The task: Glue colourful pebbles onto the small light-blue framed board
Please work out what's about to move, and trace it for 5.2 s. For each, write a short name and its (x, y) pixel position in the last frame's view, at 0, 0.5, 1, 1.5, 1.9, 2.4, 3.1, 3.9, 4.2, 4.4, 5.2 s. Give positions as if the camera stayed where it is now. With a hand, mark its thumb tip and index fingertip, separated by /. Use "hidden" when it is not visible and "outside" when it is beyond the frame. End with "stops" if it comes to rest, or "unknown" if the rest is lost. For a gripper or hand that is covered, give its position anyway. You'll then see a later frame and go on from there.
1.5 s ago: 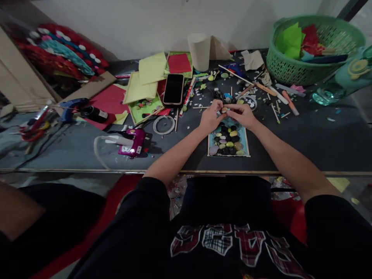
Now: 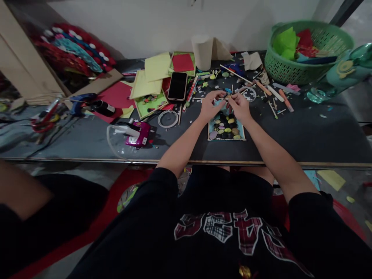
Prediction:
left hand: (227, 99)/(225, 95) (227, 100)/(226, 98) (227, 101)/(225, 102) stops
right hand: (228, 97)/(230, 101) (227, 101)/(229, 101) (226, 99)/(227, 103) (226, 104)/(222, 97) stops

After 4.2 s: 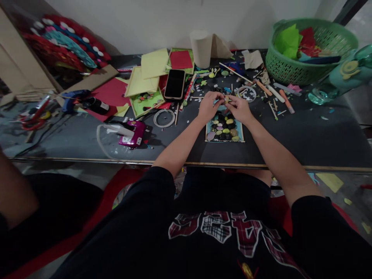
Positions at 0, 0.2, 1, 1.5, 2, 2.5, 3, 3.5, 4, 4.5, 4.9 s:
left hand: (221, 100)/(222, 100) (221, 100)/(222, 100) (224, 99)/(221, 101) (225, 98)/(220, 94) (218, 93)/(217, 96) (227, 104)/(225, 97) stops
right hand: (222, 103)/(220, 99) (222, 104)/(220, 99) (221, 104)/(220, 98) (224, 101)/(220, 96) (224, 101)/(218, 100) (226, 100)/(220, 103) (226, 100)/(223, 108) stops

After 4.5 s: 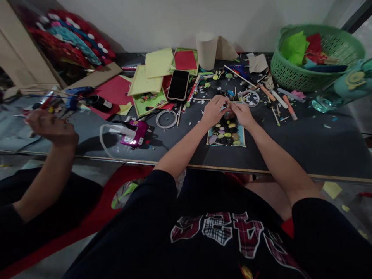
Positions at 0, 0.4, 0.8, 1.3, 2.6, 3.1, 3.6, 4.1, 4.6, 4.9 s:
left hand: (233, 107)/(228, 105) (232, 107)/(226, 107) (231, 107)/(228, 106) (230, 107)/(226, 106) (231, 105)/(230, 102) (229, 104)/(227, 105) (230, 103)/(227, 107) (231, 107)/(231, 99) stops
right hand: (231, 103)/(228, 111) (228, 104)/(226, 111) (228, 105)/(227, 112) (230, 103)/(228, 111) (231, 102)/(228, 110) (231, 103)/(228, 108) (231, 103)/(228, 110) (234, 103)/(231, 107) (232, 105)/(227, 103) (231, 107)/(226, 104)

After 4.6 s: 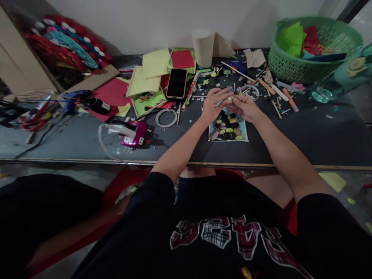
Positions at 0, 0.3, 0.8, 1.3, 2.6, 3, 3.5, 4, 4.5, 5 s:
small yellow pebble: (230, 99) (231, 100) (230, 96) (229, 98) (227, 108) (227, 112) stops
small blue craft knife: (219, 103) (217, 105) (216, 104) (216, 103) (208, 99) (213, 99) (219, 101) (221, 102) (223, 98) (220, 98)
left hand: (229, 102)/(233, 94) (228, 103)/(232, 95) (228, 101)/(227, 100) (227, 99)/(225, 102) (214, 93)/(213, 92) (219, 97)/(216, 99) (220, 101)/(220, 103) (217, 101)/(220, 104) (215, 103)/(221, 102) (217, 104)/(219, 103)
right hand: (232, 99)/(226, 99) (231, 101)/(225, 100) (230, 103)/(227, 92) (227, 105)/(226, 94) (226, 113)/(225, 103) (226, 113)/(225, 110) (228, 111)/(226, 110) (226, 111)/(225, 110) (226, 105)/(224, 107) (227, 107)/(226, 112)

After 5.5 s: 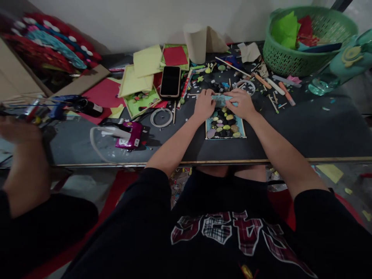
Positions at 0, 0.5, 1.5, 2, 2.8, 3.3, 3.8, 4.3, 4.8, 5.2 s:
thin white tape roll: (246, 88) (246, 88) (246, 88) (246, 88) (246, 88) (246, 88) (245, 88) (240, 84) (227, 88) (229, 89)
left hand: (212, 100)/(215, 96) (212, 95)/(218, 96) (213, 101)/(218, 99) (222, 105)/(224, 101) (217, 99)/(221, 98) (214, 100)/(221, 99) (211, 97)/(218, 97) (215, 98)/(219, 98) (225, 99)/(226, 86) (224, 101)/(230, 91)
right hand: (224, 100)/(224, 108) (225, 99)/(226, 106) (229, 93)/(229, 88) (225, 102)/(224, 99) (228, 108)/(226, 106) (233, 110)/(226, 109) (242, 95)/(240, 89) (239, 91)/(239, 91) (225, 98)/(227, 96) (225, 100)/(224, 97)

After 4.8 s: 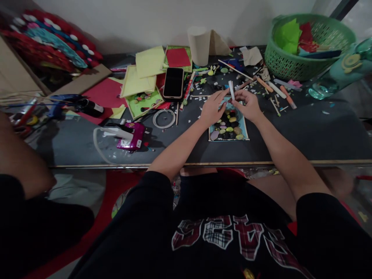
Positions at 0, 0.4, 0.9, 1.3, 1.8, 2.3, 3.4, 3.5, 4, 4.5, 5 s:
thin white tape roll: (232, 91) (233, 93) (232, 93) (234, 92) (235, 93) (256, 90) stops
left hand: (228, 102)/(229, 88) (227, 103)/(233, 93) (229, 102)/(230, 96) (230, 104)/(231, 100) (228, 101)/(229, 102) (225, 99)/(228, 97) (222, 96)/(221, 92) (223, 96)/(222, 94) (231, 105)/(230, 101) (228, 101)/(230, 97) (227, 100)/(230, 98)
right hand: (229, 101)/(230, 98) (228, 103)/(227, 99) (229, 99)/(229, 104) (230, 101)/(228, 108) (239, 92)/(236, 100) (229, 96)/(230, 96) (235, 113)/(229, 103) (235, 113)/(230, 102) (229, 107)/(229, 92) (227, 103)/(233, 81) (230, 100)/(231, 83)

